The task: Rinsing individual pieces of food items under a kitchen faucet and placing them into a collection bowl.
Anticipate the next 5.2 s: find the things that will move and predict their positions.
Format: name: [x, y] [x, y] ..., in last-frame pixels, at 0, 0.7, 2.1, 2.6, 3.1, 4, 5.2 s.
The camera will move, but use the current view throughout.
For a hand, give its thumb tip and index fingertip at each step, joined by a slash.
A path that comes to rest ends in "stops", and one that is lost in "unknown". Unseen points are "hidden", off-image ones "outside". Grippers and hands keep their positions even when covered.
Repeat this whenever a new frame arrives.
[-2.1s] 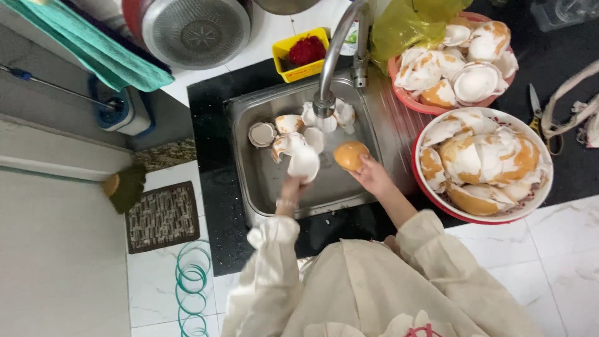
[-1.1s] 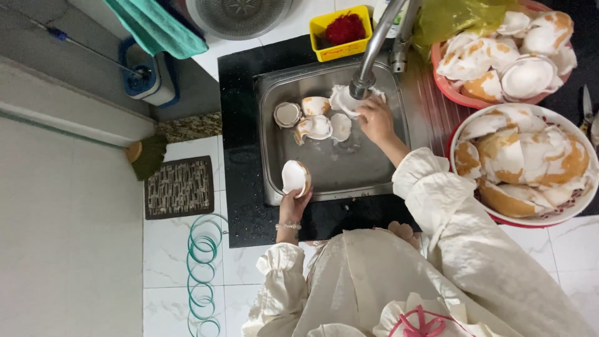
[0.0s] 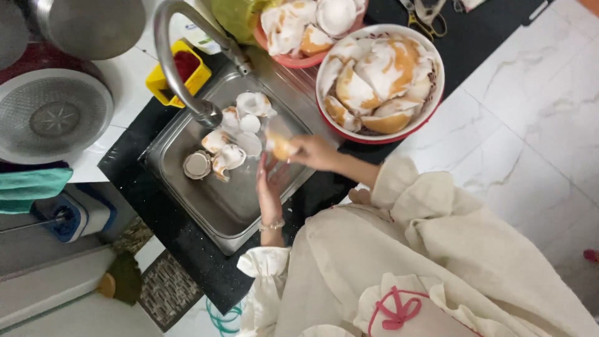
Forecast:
white curved coconut piece: [279, 145] [363, 112] [370, 104] stops
brown-skinned coconut piece: [282, 146] [363, 111] hidden hidden hidden hidden hidden
small oval coconut slice: [250, 124] [250, 124] [250, 124] [250, 124] [250, 124] [260, 130] [260, 200]
flat white coconut slice: [249, 144] [249, 144] [249, 144] [249, 144] [249, 144] hidden [256, 161]
left hand: [261, 168]/[263, 154] [377, 135]/[371, 103] [335, 149]/[324, 127] [261, 232]/[251, 227] [247, 233]/[243, 229] [251, 129]/[251, 125] [244, 188]/[250, 190]
right hand: [289, 161]/[289, 152] [381, 114]/[379, 98] [331, 163]/[333, 158] [256, 146]/[257, 132] [265, 149]/[264, 141] [292, 147]/[288, 140] [265, 159]/[264, 158]

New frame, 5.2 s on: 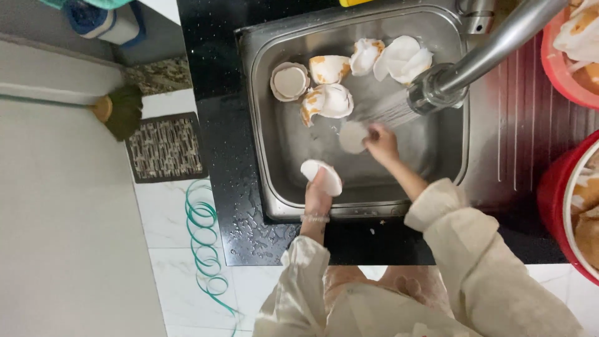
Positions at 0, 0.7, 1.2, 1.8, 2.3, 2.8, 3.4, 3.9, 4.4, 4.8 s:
small oval coconut slice: [321, 176] [300, 195] [316, 192] [371, 144] [383, 124] [356, 93] [296, 186] [291, 203] [324, 157] [341, 146]
flat white coconut slice: [353, 137] [302, 195] [320, 205] [377, 163] [394, 141] [366, 108] [300, 201] [295, 217] [332, 173] [353, 161]
large curved coconut piece: [331, 100] [342, 109] [403, 119] [399, 151] [459, 199] [465, 182] [376, 90] [411, 103] [372, 146] [358, 158]
left hand: [324, 164]/[325, 166] [308, 190]/[293, 184] [325, 197]/[326, 192] [381, 154]/[371, 139] [411, 140]/[398, 129] [366, 110]/[374, 104] [304, 201]/[312, 190] [299, 214]/[306, 205] [346, 164]/[347, 159] [370, 172]/[370, 163]
right hand: [362, 141]/[363, 138] [350, 113]/[365, 108] [393, 132]/[397, 127] [409, 163]/[423, 140] [476, 199]/[476, 184] [479, 198]/[499, 174] [394, 90]/[398, 77] [391, 99]/[388, 98] [396, 152]/[406, 127] [415, 233]/[462, 179]

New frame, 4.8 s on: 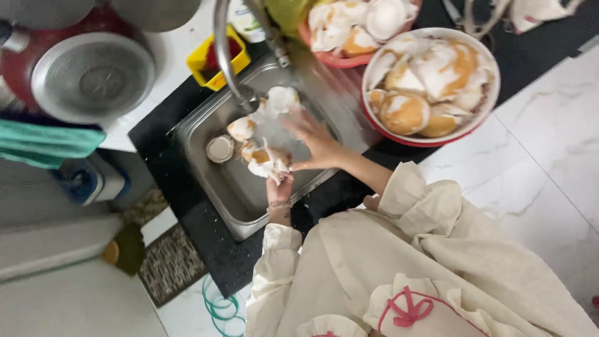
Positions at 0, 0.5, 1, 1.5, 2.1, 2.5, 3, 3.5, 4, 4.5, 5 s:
small oval coconut slice: [268, 164] [291, 133] [420, 3] hidden hidden hidden hidden hidden hidden hidden hidden
flat white coconut slice: [268, 164] [291, 133] [420, 3] hidden hidden hidden hidden hidden hidden hidden hidden
large curved coconut piece: [269, 160] [293, 131] [409, 3] [430, 44] [442, 42] [454, 78] [447, 85] [455, 85] [465, 87] stops
left hand: [279, 164]/[278, 159] [305, 140]/[304, 129] [405, 5]/outside [427, 72]/[447, 52] [450, 56]/[457, 15] [467, 102]/[470, 71] [453, 46]/[457, 21] [425, 50]/[435, 25] [429, 42]/[432, 21] [431, 43]/[429, 34] [322, 156]/[321, 148]
right hand: [291, 170]/[283, 125] [404, 90]/[457, 5] [505, 83]/[524, 63] [488, 105]/[510, 90] [468, 84]/[492, 50] [475, 94]/[492, 56] [452, 98]/[478, 71] [470, 94]/[481, 74] [487, 97]/[509, 75] [456, 26]/[452, 3] [445, 27]/[444, 11]

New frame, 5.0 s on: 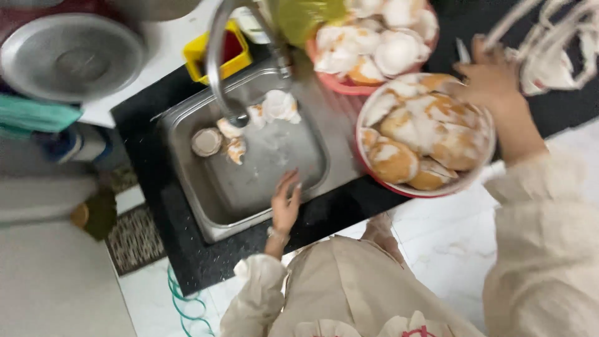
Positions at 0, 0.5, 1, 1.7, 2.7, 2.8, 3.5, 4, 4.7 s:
round cup-shaped coconut piece: [207, 141] [207, 141] [207, 141] [231, 150] [293, 138] [299, 143] [308, 152] [261, 133] [254, 137]
small ragged coconut piece: [256, 114] [256, 114] [256, 114] [256, 114] [256, 114] [253, 120] [256, 118] [249, 126] [249, 130]
left hand: [297, 185]/[299, 176] [232, 233]/[208, 226] [236, 230]/[213, 220] [236, 227]/[216, 218] [251, 124]/[259, 122] [263, 128]/[257, 123] [260, 123]/[266, 121] [243, 132]/[247, 129] [236, 132]/[249, 133]
right hand: [445, 82]/[449, 64] [279, 126]/[283, 124] [222, 149]/[207, 138] [236, 142]/[233, 143] [310, 127]/[297, 128] [315, 129]/[300, 132] [323, 138]/[313, 141] [248, 142]/[253, 135] [265, 122]/[263, 122]

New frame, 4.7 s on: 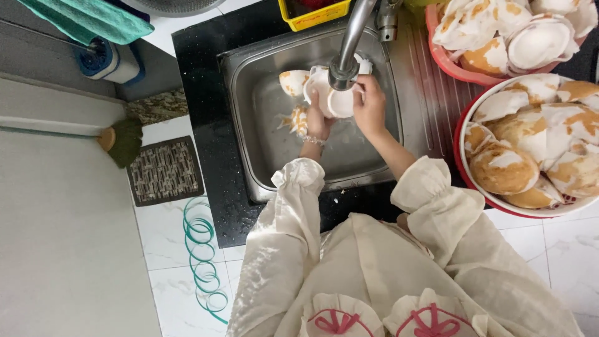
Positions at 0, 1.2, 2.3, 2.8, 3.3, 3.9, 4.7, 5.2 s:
round cup-shaped coconut piece: [343, 100] [382, 107] [335, 79] [328, 118] [338, 135] outside [511, 6] [511, 6]
small ragged coconut piece: [320, 90] [332, 85] [295, 142] [303, 136] [325, 135] outside hidden hidden
left hand: [317, 89]/[324, 93] [346, 87]/[350, 82] [301, 146]/[302, 138] [345, 154]/[338, 143] [341, 132]/[332, 125] outside [408, 116]/[419, 100] [303, 183]/[300, 178]
right hand: [359, 86]/[359, 84] [380, 108]/[390, 98] [337, 83]/[345, 66] [325, 121]/[333, 100] [381, 136]/[393, 115] [378, 189]/[385, 169] [387, 178]/[392, 163] [342, 107]/[346, 92]

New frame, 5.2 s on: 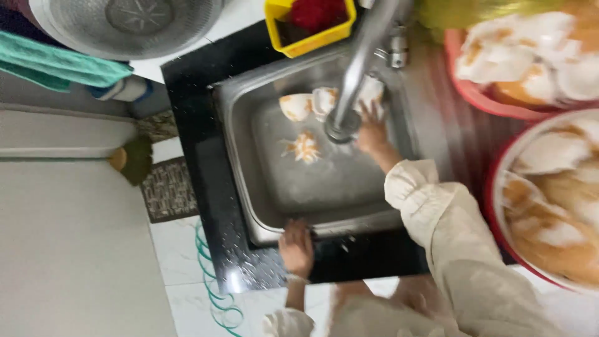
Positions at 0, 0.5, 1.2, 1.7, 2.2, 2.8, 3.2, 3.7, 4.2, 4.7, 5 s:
jagged white and brown coconut pieces: [370, 94] [359, 94] [332, 150] [325, 151] [335, 160] [343, 154] [334, 161] [338, 152] [349, 156] [342, 154] [372, 162]
left hand: [307, 230]/[305, 224] [310, 229]/[308, 225] [309, 226]/[304, 223] [314, 153]/[336, 144] [337, 141]/[344, 135] [326, 129]/[330, 126] [326, 143]/[334, 137] [334, 128]/[329, 119] [330, 120]/[331, 114] [329, 142]/[337, 134] [378, 156]/[354, 140]
right hand: [352, 136]/[357, 119] [370, 105]/[366, 92] [344, 121]/[333, 120] [332, 159]/[335, 144] [355, 170]/[364, 147] [356, 159]/[366, 153] [380, 158]/[376, 155] [350, 176]/[368, 158] [383, 151]/[387, 148] [367, 166]/[364, 151] [400, 193]/[399, 177]

